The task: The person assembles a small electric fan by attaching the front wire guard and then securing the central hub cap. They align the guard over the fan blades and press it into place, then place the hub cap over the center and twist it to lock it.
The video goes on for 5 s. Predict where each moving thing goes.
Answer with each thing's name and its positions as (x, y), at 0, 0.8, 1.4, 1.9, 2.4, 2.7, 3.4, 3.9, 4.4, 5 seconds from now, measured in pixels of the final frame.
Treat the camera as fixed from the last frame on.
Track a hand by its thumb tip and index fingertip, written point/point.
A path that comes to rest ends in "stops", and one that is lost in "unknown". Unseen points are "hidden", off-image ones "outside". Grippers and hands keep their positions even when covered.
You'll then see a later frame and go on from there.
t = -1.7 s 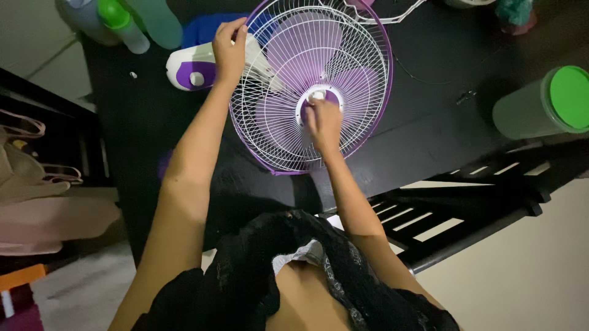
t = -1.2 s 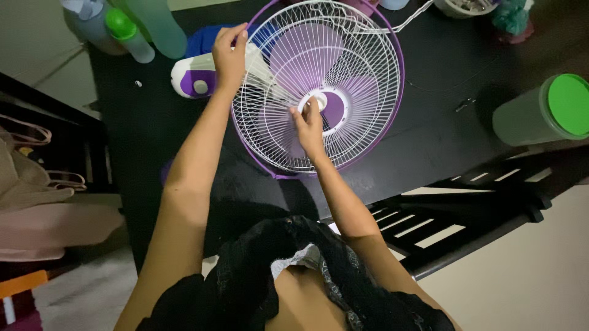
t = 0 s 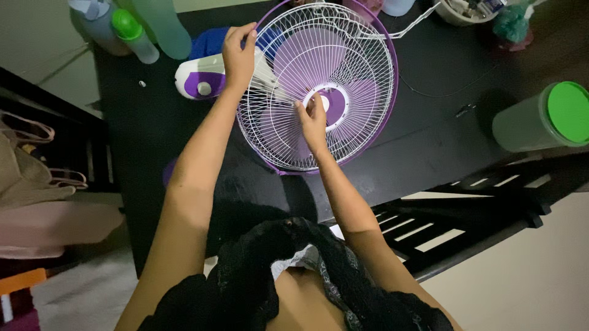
left hand: (254, 32)/(253, 25) (257, 36)/(257, 29) (258, 38)/(259, 30) (258, 39)/(258, 32) (249, 47)/(250, 35) (240, 64)/(240, 54) (232, 92)/(230, 80) (238, 115)/(231, 101) (254, 136)/(244, 122) (260, 142)/(255, 136)
right hand: (297, 103)/(303, 92) (375, 88)/(378, 85) (400, 85)/(396, 79) (396, 85)/(393, 81) (394, 98)/(394, 90) (389, 103)/(390, 94) (384, 107)/(388, 96) (382, 116)/(384, 108) (369, 131)/(372, 123) (365, 129)/(369, 121)

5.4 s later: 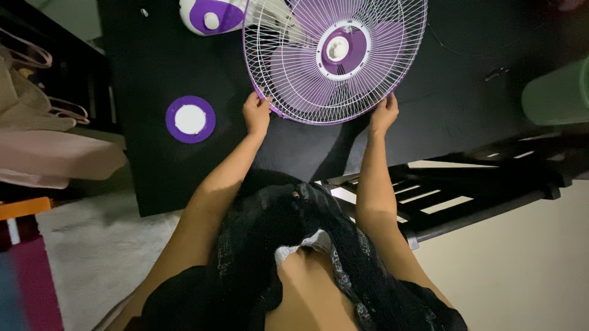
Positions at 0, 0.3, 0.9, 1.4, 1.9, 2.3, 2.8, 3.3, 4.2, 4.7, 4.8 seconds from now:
left hand: (270, 98)/(265, 89) (267, 98)/(265, 89) (279, 105)/(270, 94) (277, 105)/(269, 92) (275, 107)/(272, 96) (278, 110)/(266, 95) (287, 115)/(275, 101) (287, 115)/(276, 103) (291, 119)/(278, 104) stops
right hand: (384, 95)/(388, 88) (384, 97)/(388, 88) (382, 98)/(387, 89) (379, 99)/(384, 91) (379, 100)/(385, 91) (379, 100)/(384, 93) (373, 100)/(380, 95) (363, 108)/(377, 100) (357, 111)/(368, 104) (351, 112)/(357, 106) (351, 114)/(356, 107)

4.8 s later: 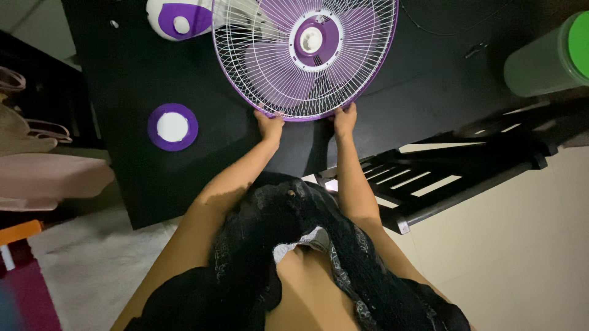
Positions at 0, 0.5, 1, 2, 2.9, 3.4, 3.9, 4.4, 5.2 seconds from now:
white wire front fan guard with purple rim: (310, 33) (311, 33) (311, 34) (312, 35) (315, 37) stops
left hand: (280, 115)/(264, 103) (281, 117)/(264, 102) (257, 105)/(260, 100) (231, 86)/(234, 78) (221, 59)/(215, 43) outside outside outside outside
right hand: (337, 104)/(342, 97) (336, 108)/(339, 99) (344, 103)/(340, 97) (366, 94)/(361, 93) (370, 92)/(366, 86) (374, 94)/(369, 90) (376, 93)/(371, 90) stops

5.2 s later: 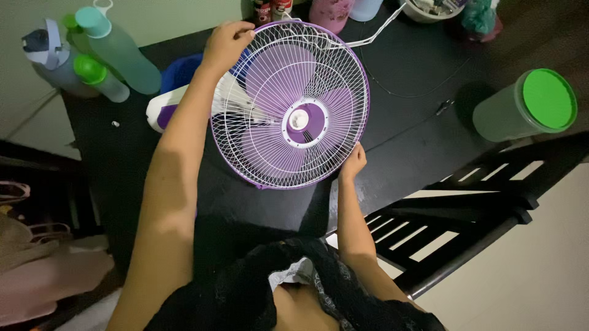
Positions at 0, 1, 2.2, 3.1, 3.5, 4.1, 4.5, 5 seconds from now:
white wire front fan guard with purple rim: (295, 110) (296, 112) (288, 115) (286, 119) (287, 120) (292, 130) (288, 133) (299, 114)
left hand: (252, 35)/(250, 28) (283, 26)/(276, 26) (330, 42)/(320, 37) (332, 42)/(323, 38) (339, 34)/(333, 31) (256, 74)/(248, 56) (242, 115)/(210, 88) (245, 97)/(209, 68)
right hand: (358, 143)/(351, 142) (356, 142)/(349, 141) (353, 142)/(352, 139) (353, 142)/(349, 138) (356, 145)/(350, 142) (361, 143)/(356, 138) (358, 139)/(355, 136) (372, 127)/(369, 120)

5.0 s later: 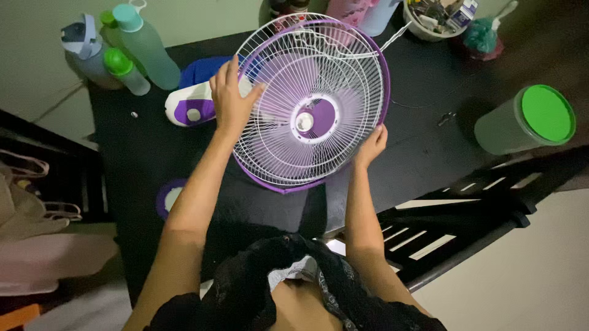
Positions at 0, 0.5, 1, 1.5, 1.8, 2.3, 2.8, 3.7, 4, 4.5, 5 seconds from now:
white wire front fan guard with purple rim: (311, 110) (307, 114) (306, 112) (305, 113) (302, 113) (301, 110) (303, 108) stops
left hand: (264, 88)/(234, 58) (253, 82)/(240, 64) (242, 67)/(238, 60) (240, 66)/(240, 63) (238, 69)/(239, 65) (231, 74)/(232, 64) (223, 106)/(222, 91) (228, 143)/(222, 129) (233, 144)/(224, 134) (243, 156)/(223, 137) (257, 164)/(231, 148)
right hand: (379, 129)/(376, 123) (372, 126)/(369, 123) (374, 119)/(374, 116) (374, 118)/(372, 114) (371, 119)/(369, 113) (368, 125)/(366, 118) (363, 131)/(364, 121) (353, 142)/(354, 137) (354, 141)/(354, 138) (353, 140)/(352, 137) (353, 141)/(360, 133)

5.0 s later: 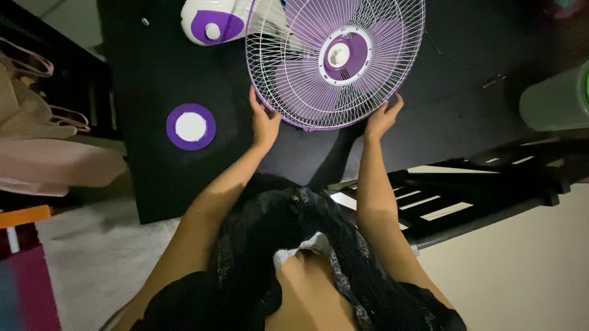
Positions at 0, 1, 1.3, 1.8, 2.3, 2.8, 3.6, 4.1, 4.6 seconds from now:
left hand: (278, 109)/(252, 86) (285, 115)/(272, 103) (294, 122)/(293, 119) (299, 125)/(297, 117) stops
right hand: (387, 100)/(397, 92) (382, 104)/(398, 92) (382, 105)/(398, 92) (369, 113)/(384, 105) (362, 116)/(369, 107) (355, 117)/(361, 109) (354, 116)/(360, 108) (356, 117)/(363, 106) (358, 119)/(363, 113)

